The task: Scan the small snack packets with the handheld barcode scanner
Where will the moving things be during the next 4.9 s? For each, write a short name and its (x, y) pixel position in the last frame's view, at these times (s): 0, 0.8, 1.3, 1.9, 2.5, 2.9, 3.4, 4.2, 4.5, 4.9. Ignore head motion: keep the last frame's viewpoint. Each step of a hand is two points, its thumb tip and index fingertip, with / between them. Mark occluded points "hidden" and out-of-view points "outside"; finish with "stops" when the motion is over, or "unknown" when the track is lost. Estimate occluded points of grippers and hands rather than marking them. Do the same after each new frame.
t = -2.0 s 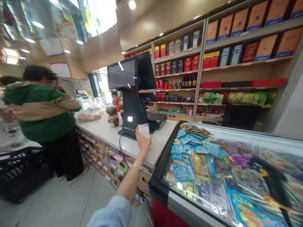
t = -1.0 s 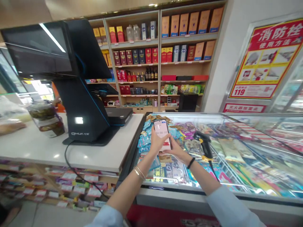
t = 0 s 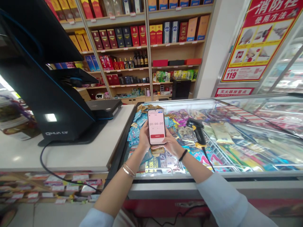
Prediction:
left hand: (149, 126)/(152, 118) (149, 127)/(151, 117) (149, 126)/(150, 118) (148, 126)/(150, 118) (149, 127)/(149, 118) (149, 127)/(150, 118) (147, 127)/(148, 118) (147, 122)/(151, 121) (145, 119)/(149, 125) (144, 119)/(150, 125)
right hand: (162, 143)/(158, 122) (157, 141)/(158, 123) (158, 136)/(158, 124) (162, 128)/(155, 125) (163, 127)/(154, 126) (163, 127)/(154, 126) (155, 147)/(157, 123) (156, 136)/(156, 124) (156, 136)/(154, 128) (157, 135)/(154, 130)

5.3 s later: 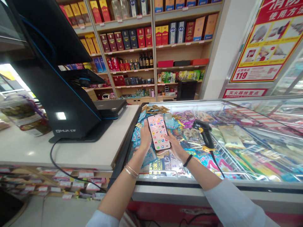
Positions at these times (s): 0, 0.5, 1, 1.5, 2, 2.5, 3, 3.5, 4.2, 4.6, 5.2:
left hand: (146, 119)/(155, 125) (151, 120)/(159, 124) (150, 120)/(157, 123) (155, 121)/(158, 123) (157, 123)/(159, 121) (157, 122)/(159, 121) (154, 121)/(159, 122) stops
right hand: (162, 135)/(159, 130) (165, 133)/(162, 127) (160, 144)/(160, 126) (161, 143)/(160, 126) (159, 141)/(162, 126) (158, 143)/(164, 126) (161, 141)/(162, 124) (160, 142)/(162, 125) (162, 137)/(163, 125) (162, 141)/(162, 124) (161, 144)/(161, 125)

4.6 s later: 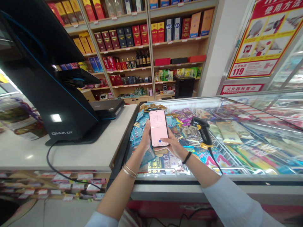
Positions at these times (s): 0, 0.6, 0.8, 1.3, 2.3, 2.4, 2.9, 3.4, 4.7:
left hand: (150, 119)/(158, 120) (150, 120)/(157, 120) (152, 121)/(157, 120) (151, 120)/(158, 119) (150, 119)/(158, 119) (149, 118)/(158, 119) (148, 118)/(158, 119) (150, 120)/(157, 118) (165, 128)/(151, 117)
right hand: (160, 140)/(160, 123) (159, 143)/(159, 124) (156, 142)/(161, 125) (162, 134)/(160, 125) (160, 138)/(160, 124) (162, 140)/(160, 124) (163, 144)/(160, 123) (164, 142)/(161, 123) (160, 141)/(160, 127)

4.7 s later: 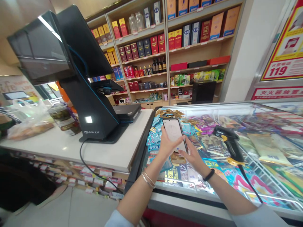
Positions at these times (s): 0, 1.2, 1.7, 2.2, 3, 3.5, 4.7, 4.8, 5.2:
smartphone: (175, 134) (173, 136) (176, 135) (176, 136) (122, 125) (112, 127) (128, 114) stops
left hand: (185, 137)/(168, 123) (180, 133)/(163, 125) (167, 128)/(166, 124) (164, 126)/(168, 124) (131, 125)/(113, 120) (121, 126)/(101, 121) (135, 117)/(120, 111) (135, 117)/(120, 112) (139, 96)/(117, 86)
right hand: (178, 149)/(178, 135) (172, 151)/(175, 136) (175, 147)/(177, 135) (176, 149)/(178, 135) (173, 154)/(169, 140) (172, 157)/(167, 146) (174, 161)/(165, 148) (174, 161)/(165, 148) (202, 138)/(195, 129)

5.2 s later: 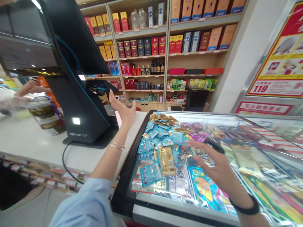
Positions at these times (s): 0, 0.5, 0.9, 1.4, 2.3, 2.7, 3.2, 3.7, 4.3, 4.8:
black and yellow barcode scanner: (215, 149) (217, 155) (217, 156) (222, 147) (200, 149) (204, 147) (206, 151) stops
gold snack packet: (167, 160) (167, 160) (170, 164) (160, 130) (159, 133) (162, 131) (164, 129) (166, 127) (165, 127) (166, 133)
left hand: (135, 102)/(112, 90) (166, 147)/(160, 145) (169, 156)/(162, 149) (157, 126)/(154, 125) (155, 126)/(152, 126) (158, 125)/(155, 125) (160, 128)/(151, 130) (160, 128)/(153, 129) (160, 127)/(153, 129) (159, 131)/(154, 131)
right hand: (194, 155)/(188, 144) (213, 154)/(219, 158) (212, 158)/(216, 160) (218, 146)/(217, 150) (199, 158)/(206, 163) (202, 155)/(208, 163) (202, 150)/(203, 160) (202, 151)/(204, 161) (202, 152)/(204, 159) (202, 148)/(205, 157)

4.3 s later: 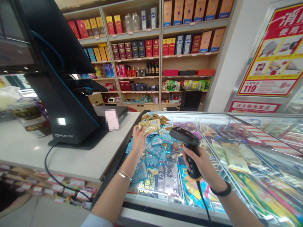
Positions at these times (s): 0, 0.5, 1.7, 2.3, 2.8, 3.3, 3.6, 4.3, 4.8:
black and yellow barcode scanner: (188, 146) (190, 146) outside (296, 189) (254, 166) (193, 148) (190, 152) (193, 153) (195, 154)
gold snack packet: (150, 125) (153, 132) (221, 153) (218, 152) stops
blue snack packet: hidden hidden (155, 140) (155, 140) (155, 140) (155, 140) (156, 139) (155, 137) (155, 129)
left hand: (146, 126)/(140, 129) (147, 130)/(142, 131) (215, 152)/(209, 142) (204, 145)/(205, 140) (162, 137)/(163, 134) (154, 137)/(147, 138) (160, 142)/(149, 136) (157, 138)/(154, 136) (155, 134)/(154, 132)
right hand: (182, 148)/(185, 156) (183, 145)/(187, 154) (295, 180)/(290, 182) (283, 180)/(288, 188) (242, 159)/(244, 169) (188, 145)/(190, 152) (185, 149)/(185, 153) (187, 150)/(188, 156) (190, 152)/(191, 159)

